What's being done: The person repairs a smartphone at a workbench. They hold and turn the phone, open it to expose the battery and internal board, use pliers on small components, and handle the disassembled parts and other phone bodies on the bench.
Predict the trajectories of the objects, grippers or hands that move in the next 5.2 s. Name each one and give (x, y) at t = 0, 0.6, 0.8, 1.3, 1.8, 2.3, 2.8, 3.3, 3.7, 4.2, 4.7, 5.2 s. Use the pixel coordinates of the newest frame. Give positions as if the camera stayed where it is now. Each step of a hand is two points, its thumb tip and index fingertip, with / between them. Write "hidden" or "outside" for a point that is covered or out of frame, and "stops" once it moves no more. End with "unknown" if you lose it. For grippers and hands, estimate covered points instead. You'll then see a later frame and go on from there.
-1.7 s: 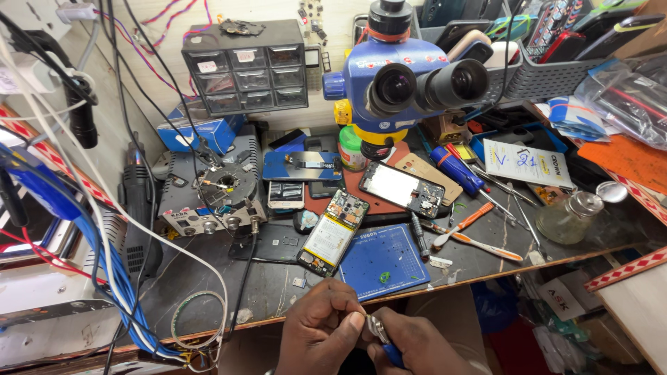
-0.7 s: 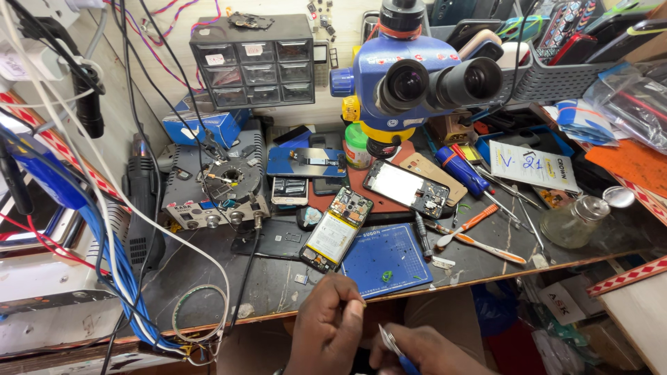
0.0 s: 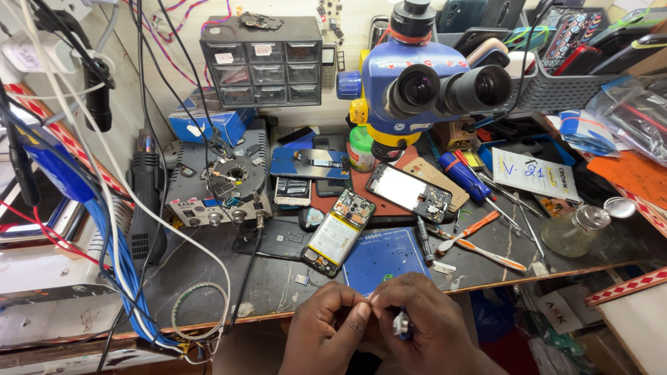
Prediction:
blue-handled cutting pliers: (402, 325) (391, 282) (385, 244) (389, 238) stops
opened smartphone with yellow-edged battery: (339, 232) (339, 232) (339, 232) (339, 232) (339, 232) (339, 232) (343, 223) (361, 286) (367, 309) (366, 328) (325, 343) (313, 352)
tiny thin metal component: (370, 298) (345, 274) (344, 269) (354, 274) (365, 284) hidden hidden hidden hidden hidden hidden hidden
left hand: (365, 307)/(367, 312) (351, 288)/(356, 294) (343, 281)/(351, 286) (347, 280)/(354, 282) (361, 292)/(368, 292) (368, 256)/(345, 229) (375, 242)/(335, 201) (391, 312)/(366, 272) outside/(372, 309) outside/(354, 310) outside/(322, 330) (353, 371)/(308, 329)
right hand: (379, 309)/(383, 299) (382, 283)/(383, 259) (386, 252)/(384, 225) (365, 277)/(360, 264) (373, 288)/(371, 278) (411, 277)/(403, 278) (442, 297)/(432, 300) (448, 323)/(435, 323) outside/(429, 371) outside/(408, 363) outside outside

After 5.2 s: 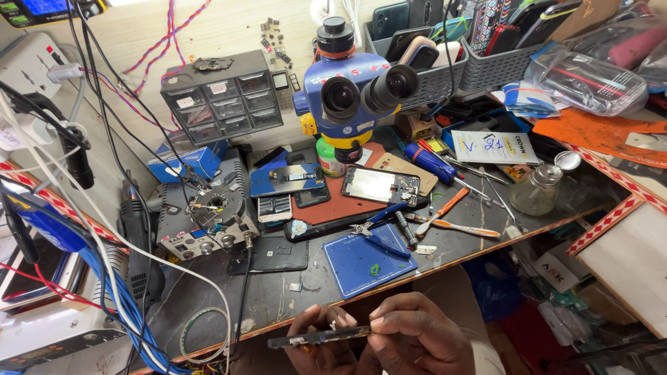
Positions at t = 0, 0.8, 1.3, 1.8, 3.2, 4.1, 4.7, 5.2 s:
opened smartphone with yellow-edged battery: (323, 336) (326, 357) (328, 313) (339, 310) (339, 299) (339, 237) (338, 243) (346, 277)
black phone midframe with silver panel: (381, 185) (381, 185) (381, 185) (381, 185) (381, 185) (381, 185) (387, 178) (396, 176)
left hand: (352, 334)/(309, 308) (369, 348)/(309, 315) (371, 331)/(326, 288) (386, 330)/(335, 281) (362, 309)/(333, 271) (352, 226)/(314, 191) (325, 224)/(336, 219) (341, 283)/(348, 272)
right hand: (376, 339)/(376, 325) (379, 355)/(378, 344) (378, 317)/(368, 311) (383, 312)/(373, 312) (395, 313)/(380, 298) (416, 159)/(407, 139) (421, 160)/(412, 153) (434, 193)/(430, 158)

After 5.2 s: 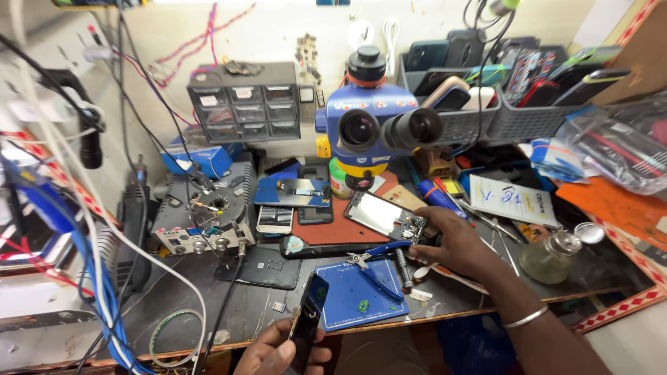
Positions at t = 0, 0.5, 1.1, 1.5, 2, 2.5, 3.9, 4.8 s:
opened smartphone with yellow-edged battery: (307, 321) (309, 339) (300, 347) (294, 348) (254, 351) (253, 353) (264, 342) (255, 338)
black phone midframe with silver panel: (388, 219) (412, 203) (455, 227) (403, 355) (407, 354) (394, 326) (408, 326) (343, 306)
left hand: (289, 337)/(305, 321) (306, 363)/(294, 321) (328, 363)/(259, 312) (290, 344)/(292, 324) (194, 339)/(256, 312) (195, 335)/(260, 313) (198, 328)/(269, 303) (201, 336)/(268, 302)
right hand: (413, 255)/(418, 215) (441, 235)/(445, 208) (494, 215)/(487, 203) (393, 331)/(379, 329) (373, 347)/(343, 335) (366, 350)/(328, 326) (385, 328)/(343, 318) (266, 367)/(288, 306)

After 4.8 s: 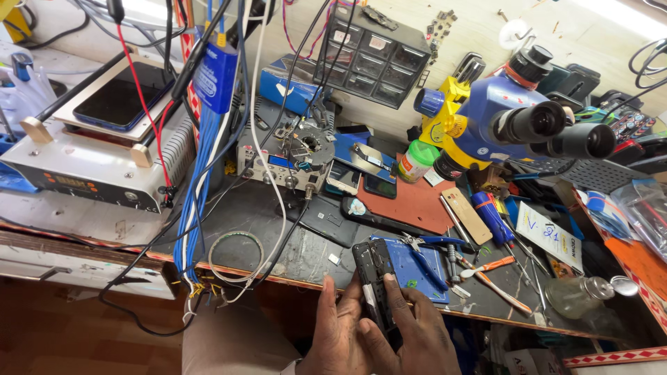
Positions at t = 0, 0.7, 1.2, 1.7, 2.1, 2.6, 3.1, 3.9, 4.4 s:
opened smartphone with yellow-edged battery: (372, 295) (370, 292) (369, 301) (384, 321) (396, 327) (392, 318) (397, 320) (406, 307) (404, 311)
black phone midframe with silver panel: (381, 286) (377, 284) (369, 298) (382, 325) (392, 341) (387, 329) (394, 328) (404, 308) (404, 313)
left hand: (322, 277)/(383, 266) (361, 284)/(381, 266) (345, 282)/(367, 272) (375, 312)/(378, 295) (391, 303)/(401, 308) (389, 303)/(395, 303) (397, 322)/(393, 301) (392, 317)/(388, 301) (396, 321)/(391, 304)
right hand: (366, 324)/(389, 275) (357, 330)/(386, 277) (387, 334)/(399, 323) (407, 354)/(433, 351) (411, 364)/(435, 365) (409, 363)/(430, 365) (420, 361)/(427, 348) (432, 315)/(435, 302) (444, 311)/(443, 298)

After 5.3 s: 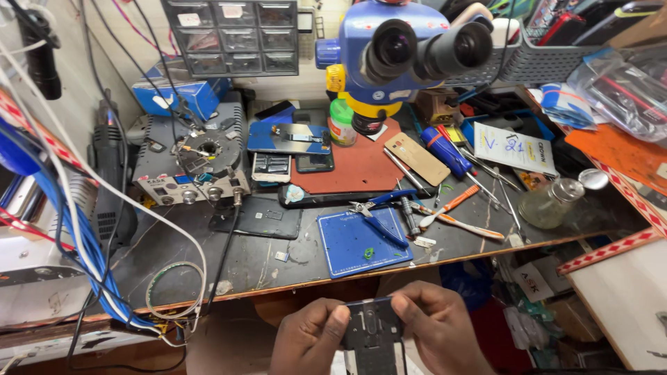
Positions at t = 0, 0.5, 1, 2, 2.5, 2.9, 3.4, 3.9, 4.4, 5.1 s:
opened smartphone with yellow-edged battery: (373, 344) (370, 350) (364, 347) (352, 336) (337, 325) (362, 350) outside outside outside outside
black phone midframe with silver panel: (373, 342) (370, 348) (364, 346) (353, 334) (336, 324) (361, 351) outside outside outside outside
left hand: (344, 312)/(352, 321) (343, 336)/(346, 346) (344, 365)/outside (353, 355)/(364, 333) (343, 347)/(351, 325) (362, 369)/(357, 313) outside outside outside outside/(375, 374)
right hand: (399, 301)/(393, 310) (399, 345)/(386, 349) (407, 354)/(387, 366) (393, 360)/(380, 360) outside/(403, 369) outside outside outside outside outside

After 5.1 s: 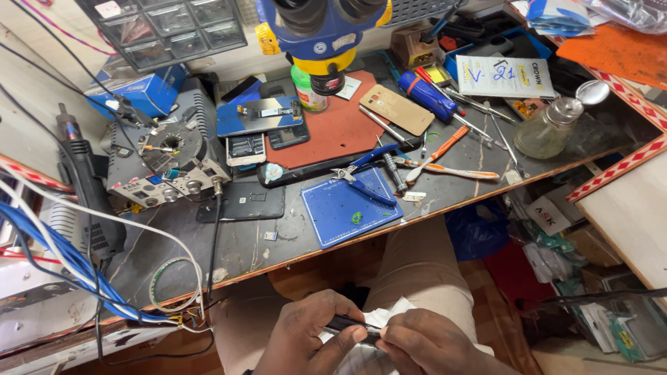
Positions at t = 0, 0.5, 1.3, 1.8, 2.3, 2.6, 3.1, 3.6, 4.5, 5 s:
opened smartphone with yellow-edged battery: (357, 330) (354, 330) (366, 330) (358, 316) (302, 270) (290, 281) (278, 281) (279, 274) (252, 286) (213, 315)
black phone midframe with silver panel: (357, 331) (354, 331) (366, 331) (363, 318) (307, 266) (294, 277) (281, 277) (286, 268) (258, 273) (218, 294)
left hand: (365, 331)/(354, 320) (362, 333)/(352, 320) (365, 334)/(354, 317) (336, 316)/(348, 270) (306, 274)/(296, 247) (307, 290)/(282, 261) (299, 288)/(271, 260) (296, 277)/(273, 253) (274, 281)/(245, 262) (240, 297)/(204, 292)
right hand: (378, 345)/(387, 331) (386, 350)/(371, 326) (385, 344)/(384, 318) (389, 320)/(369, 314) (355, 297)/(349, 284) (344, 306)/(344, 296) (333, 304)/(329, 300) (324, 288)/(326, 289) (297, 288)/(299, 287) (271, 296)/(264, 289)

